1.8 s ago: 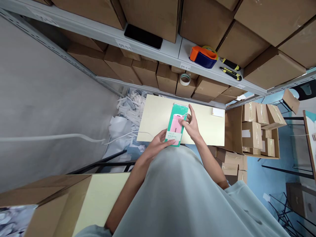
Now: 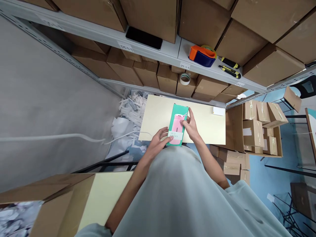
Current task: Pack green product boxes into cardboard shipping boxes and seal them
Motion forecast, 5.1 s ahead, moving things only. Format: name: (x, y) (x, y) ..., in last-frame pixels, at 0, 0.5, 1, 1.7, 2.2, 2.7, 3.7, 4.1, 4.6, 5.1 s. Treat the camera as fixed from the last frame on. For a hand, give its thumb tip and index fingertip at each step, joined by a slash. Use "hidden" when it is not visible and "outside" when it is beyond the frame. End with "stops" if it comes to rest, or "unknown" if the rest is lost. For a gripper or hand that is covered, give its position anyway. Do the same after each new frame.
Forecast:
green product box: (178, 124) (171, 121) (178, 125) (180, 125) (178, 124) (172, 139) (183, 127) (176, 125) (159, 111) (156, 106)
left hand: (174, 137)/(171, 129) (172, 135)/(164, 127) (175, 137)/(172, 131) (177, 136)/(173, 130) (171, 135)/(170, 123) (163, 121)/(170, 121) (184, 121)/(182, 120) (165, 121)/(167, 121) (149, 120)/(148, 118) (144, 119)/(142, 116)
right hand: (178, 120)/(188, 106) (175, 118)/(188, 104) (179, 120)/(188, 103) (180, 121)/(192, 107) (182, 127)/(184, 114) (173, 157)/(172, 152) (183, 127)/(179, 132) (185, 121)/(182, 124) (157, 101)/(160, 101) (154, 98)/(159, 96)

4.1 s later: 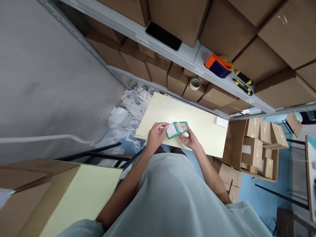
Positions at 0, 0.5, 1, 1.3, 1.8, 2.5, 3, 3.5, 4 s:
green product box: (177, 130) (161, 111) (157, 105) stops
left hand: (168, 126)/(169, 126) (151, 120)/(149, 117) (146, 118)/(144, 114) (117, 134)/(120, 135) outside outside outside outside unknown
right hand: (187, 128)/(184, 130) (163, 102)/(166, 102) (160, 98)/(165, 97) (150, 115)/(155, 111) (80, 232)/(89, 212) outside outside outside unknown

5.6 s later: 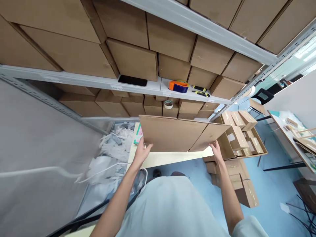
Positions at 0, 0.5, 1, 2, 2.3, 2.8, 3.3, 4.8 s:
cardboard shipping box: (179, 134) (182, 133) (183, 131) (184, 130) (183, 130) (183, 129) (182, 130) (180, 131)
left hand: (152, 143)/(150, 134) (156, 142)/(157, 131) (152, 131)/(155, 131) (161, 131)/(159, 133) (164, 135)/(162, 135) (168, 136)/(166, 135) (173, 126)/(155, 114) (167, 129)/(164, 129)
right hand: (209, 144)/(210, 138) (209, 144)/(209, 139) (204, 133)/(203, 134) (209, 126)/(210, 131) (208, 128)/(206, 127) (200, 134)/(199, 132) (194, 128)/(203, 119) (200, 127)/(198, 128)

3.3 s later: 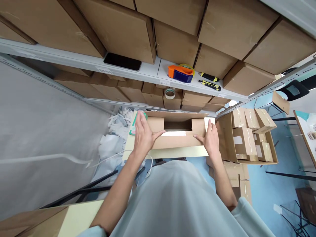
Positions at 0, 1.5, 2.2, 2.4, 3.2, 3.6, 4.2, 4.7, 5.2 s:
cardboard shipping box: (177, 134) (175, 134) (169, 135) (169, 134) (171, 136) (157, 137) stops
orange and blue tape dispenser: (181, 73) (181, 73) (181, 73) (181, 73) (181, 73) (181, 73) (178, 72) (178, 94) (172, 126)
left hand: (166, 129)/(144, 111) (159, 131)/(156, 129) (155, 129)/(156, 127) (154, 129)/(156, 127) (158, 125)/(160, 122) (171, 100)/(174, 98) (158, 112)/(163, 108) (154, 131)/(156, 125) (144, 159)/(147, 154)
right hand: (193, 133)/(206, 122) (200, 132)/(199, 132) (198, 132)/(197, 132) (198, 132)/(196, 131) (193, 128)/(192, 128) (183, 79)/(185, 73) (181, 80)/(181, 71) (173, 103)/(175, 98) (155, 153)/(165, 136)

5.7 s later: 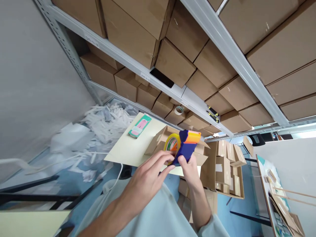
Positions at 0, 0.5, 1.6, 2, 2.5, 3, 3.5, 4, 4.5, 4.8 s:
cardboard shipping box: (162, 143) (162, 143) (162, 143) (162, 143) (162, 143) (162, 143) (162, 143) (190, 144) (189, 146) (180, 146)
orange and blue tape dispenser: (182, 146) (173, 156) (206, 159) (200, 137) (191, 141) (186, 142) (188, 143) (194, 144) (225, 158) (223, 159)
left hand: (173, 165)/(175, 163) (160, 152)/(164, 145) (160, 146)/(156, 151) (162, 134)/(159, 140) (158, 133)/(154, 138) (154, 134)/(152, 137) (157, 137)/(154, 136) (166, 136)/(163, 135) (164, 136)/(160, 136) (158, 137)/(156, 134)
right hand: (178, 157)/(172, 155) (169, 177)/(172, 160) (210, 172)/(206, 167) (204, 145)/(206, 146) (194, 148)/(195, 149) (189, 149)/(192, 150) (189, 149)/(194, 152) (194, 151)/(197, 153) (227, 160)/(230, 159) (225, 163)/(227, 162)

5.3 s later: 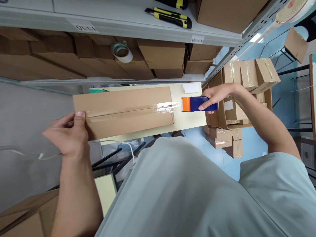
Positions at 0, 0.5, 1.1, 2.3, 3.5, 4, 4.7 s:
cardboard shipping box: (126, 112) (129, 111) (130, 111) (120, 115) (94, 122) (118, 113) (123, 115)
orange and blue tape dispenser: (199, 104) (205, 99) (194, 104) (196, 80) outside outside outside
left hand: (83, 117)/(81, 118) (88, 115)/(84, 112) (89, 113)/(83, 110) (78, 113)/(76, 108) (73, 90)/(69, 72) unknown
right hand: (199, 111)/(207, 106) (200, 96)/(213, 96) (190, 113)/(199, 110) (194, 91)/(200, 86) outside (170, 103)/(176, 83) (175, 94)/(178, 86)

